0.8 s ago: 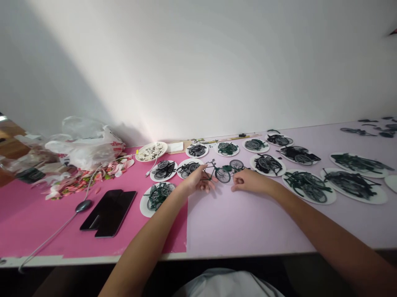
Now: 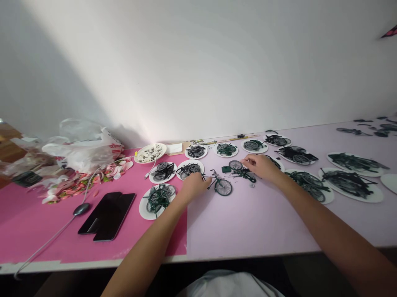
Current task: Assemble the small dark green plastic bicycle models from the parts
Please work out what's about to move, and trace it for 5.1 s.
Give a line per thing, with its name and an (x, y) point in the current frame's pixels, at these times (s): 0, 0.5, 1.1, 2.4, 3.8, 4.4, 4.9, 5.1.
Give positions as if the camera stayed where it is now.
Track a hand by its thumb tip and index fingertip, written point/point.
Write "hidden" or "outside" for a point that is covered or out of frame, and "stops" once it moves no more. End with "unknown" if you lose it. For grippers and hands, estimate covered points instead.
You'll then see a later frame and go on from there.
left hand: (211, 178)/(204, 187) (209, 175)/(200, 183) (225, 191)/(211, 193) (221, 184)/(213, 192) (222, 179)/(223, 183) (223, 178)/(225, 180) (224, 174)/(225, 177) (225, 173)/(225, 178)
right hand: (241, 162)/(247, 167) (243, 167)/(239, 166) (240, 176)/(242, 173) (242, 171)/(244, 172) (241, 166)/(243, 168) (235, 163)/(236, 165) (227, 177)/(233, 175) (228, 177)/(230, 177)

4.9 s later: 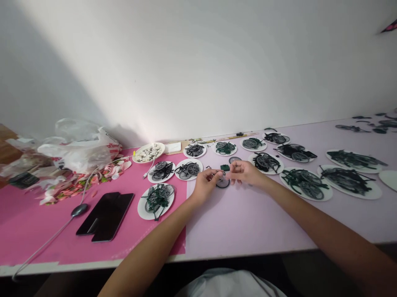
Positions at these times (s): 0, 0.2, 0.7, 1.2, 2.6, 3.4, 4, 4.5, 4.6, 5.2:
left hand: (223, 172)/(224, 176) (224, 172)/(224, 177) (221, 173)/(223, 177) (220, 173)/(222, 180) (223, 175)/(224, 183) stops
right hand: (226, 176)/(232, 174) (227, 176)/(229, 175) (236, 180)/(237, 182) (236, 179)/(237, 179) (225, 173)/(225, 175) (224, 174)/(225, 175) (225, 174)/(225, 176) (226, 175)/(225, 177) (227, 173)/(224, 174) (243, 170)/(244, 171)

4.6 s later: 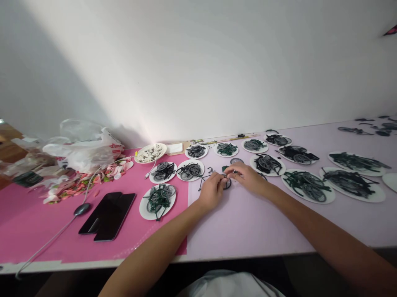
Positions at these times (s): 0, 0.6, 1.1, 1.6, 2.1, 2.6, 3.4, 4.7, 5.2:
right hand: (229, 174)/(226, 175) (244, 171)/(245, 172) (243, 165)/(242, 167) (232, 166)/(229, 167) (231, 168)/(229, 169) stops

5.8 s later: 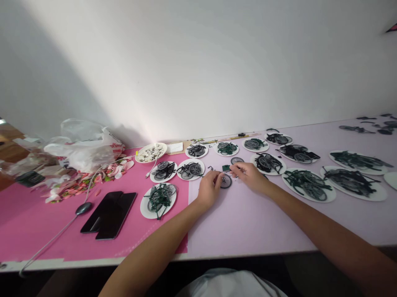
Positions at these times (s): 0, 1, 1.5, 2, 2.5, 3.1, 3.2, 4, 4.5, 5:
small thin screwdriver: (237, 168) (236, 170) (240, 174) (241, 175) (241, 175) (241, 177) (241, 177) (239, 179) (237, 168) (233, 169)
right hand: (230, 167)/(233, 176) (230, 170)/(235, 180) (234, 178)/(233, 179) (237, 181)/(236, 181) (238, 180)/(235, 181) (240, 184)/(236, 185) (240, 184)/(236, 185) (237, 183)/(235, 184) (232, 169)/(231, 170) (231, 169)/(230, 172)

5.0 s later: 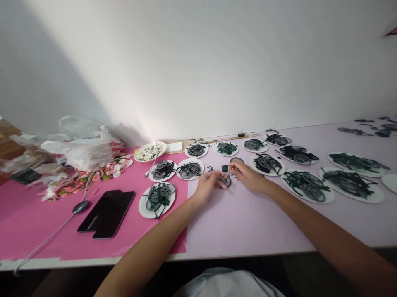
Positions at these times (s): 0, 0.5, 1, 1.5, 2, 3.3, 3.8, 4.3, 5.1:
left hand: (221, 170)/(225, 178) (221, 171)/(225, 178) (221, 170)/(225, 179) (225, 177)/(227, 181) (227, 176)/(228, 182) (224, 175)/(222, 174) stops

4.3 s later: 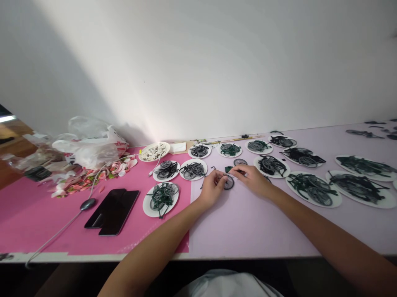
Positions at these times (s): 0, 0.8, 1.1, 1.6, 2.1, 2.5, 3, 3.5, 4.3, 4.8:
left hand: (228, 177)/(225, 177) (227, 178)/(226, 179) (228, 178)/(227, 180) (229, 179)/(228, 180) (229, 179)/(228, 180) (229, 180)/(228, 181) (230, 177)/(227, 177) (230, 172)/(227, 176) (213, 180)/(204, 183) (212, 182)/(207, 185)
right hand: (231, 172)/(231, 175) (233, 171)/(235, 177) (232, 170)/(237, 179) (232, 172)/(241, 181) (232, 173)/(242, 181) (231, 175)/(235, 182) (235, 170)/(234, 177) (227, 179)/(230, 180) (229, 174)/(231, 176) (232, 171)/(233, 171)

